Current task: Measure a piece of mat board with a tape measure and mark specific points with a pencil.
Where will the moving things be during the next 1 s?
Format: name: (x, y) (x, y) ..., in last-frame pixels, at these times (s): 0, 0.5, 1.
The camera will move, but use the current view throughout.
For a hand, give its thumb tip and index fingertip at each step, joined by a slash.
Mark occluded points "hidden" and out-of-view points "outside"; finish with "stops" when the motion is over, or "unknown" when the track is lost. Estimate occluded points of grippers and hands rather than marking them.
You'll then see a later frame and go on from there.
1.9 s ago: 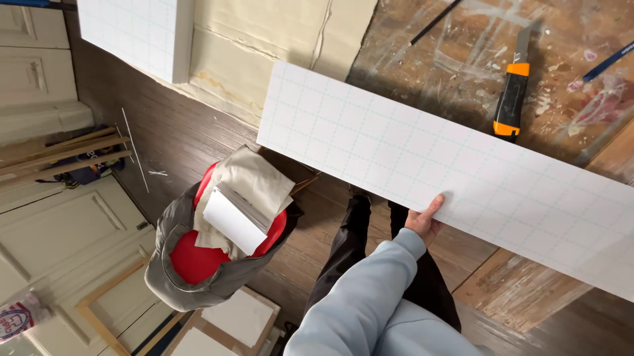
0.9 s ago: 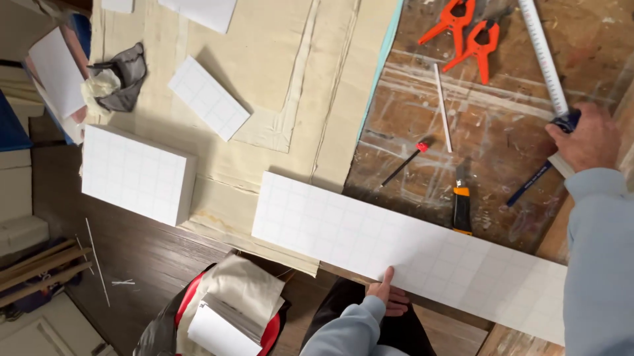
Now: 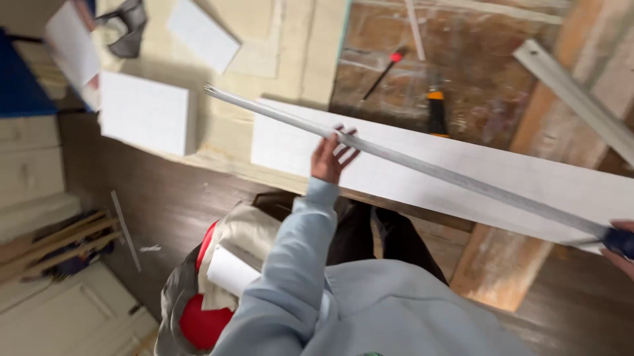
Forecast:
tape measure with blue case and strap: (421, 166) (396, 177) (398, 178)
left hand: (331, 135)/(340, 124) (316, 159)/(318, 160) (316, 156)/(317, 158)
right hand: (594, 240)/(607, 219) (542, 220)/(548, 205) (464, 149)/(484, 137)

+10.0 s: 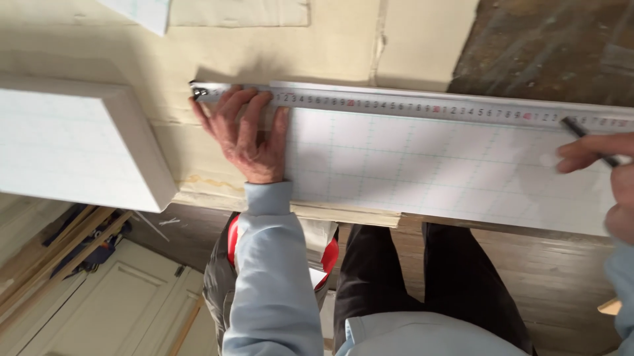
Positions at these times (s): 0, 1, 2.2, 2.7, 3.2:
tape measure with blue case and strap: (416, 109) (395, 103) (456, 109) (449, 110) (443, 109)
black pencil with red topper: (592, 142) (397, 150) outside outside outside
right hand: (610, 197)/(571, 160) (387, 144)/(396, 135) (612, 137)/(630, 129) (562, 116)/(570, 108) (559, 107)/(573, 98)

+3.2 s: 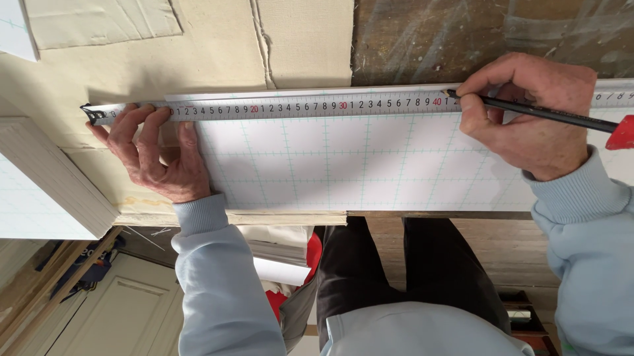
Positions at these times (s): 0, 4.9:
tape measure with blue case and strap: (362, 105) (265, 137)
left hand: (187, 121)/(171, 114) (200, 139)/(175, 134)

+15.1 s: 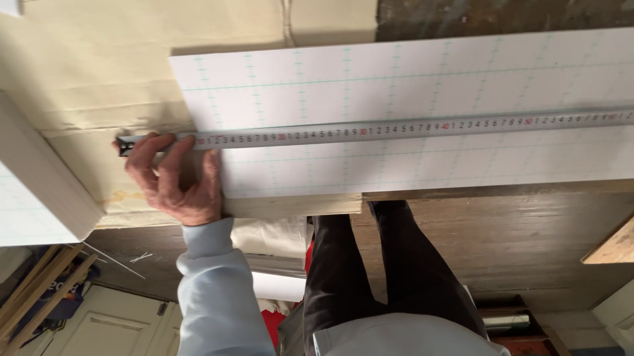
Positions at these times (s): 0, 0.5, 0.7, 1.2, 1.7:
black pencil with red topper: hidden (539, 153) (537, 141) (538, 134) (536, 133)

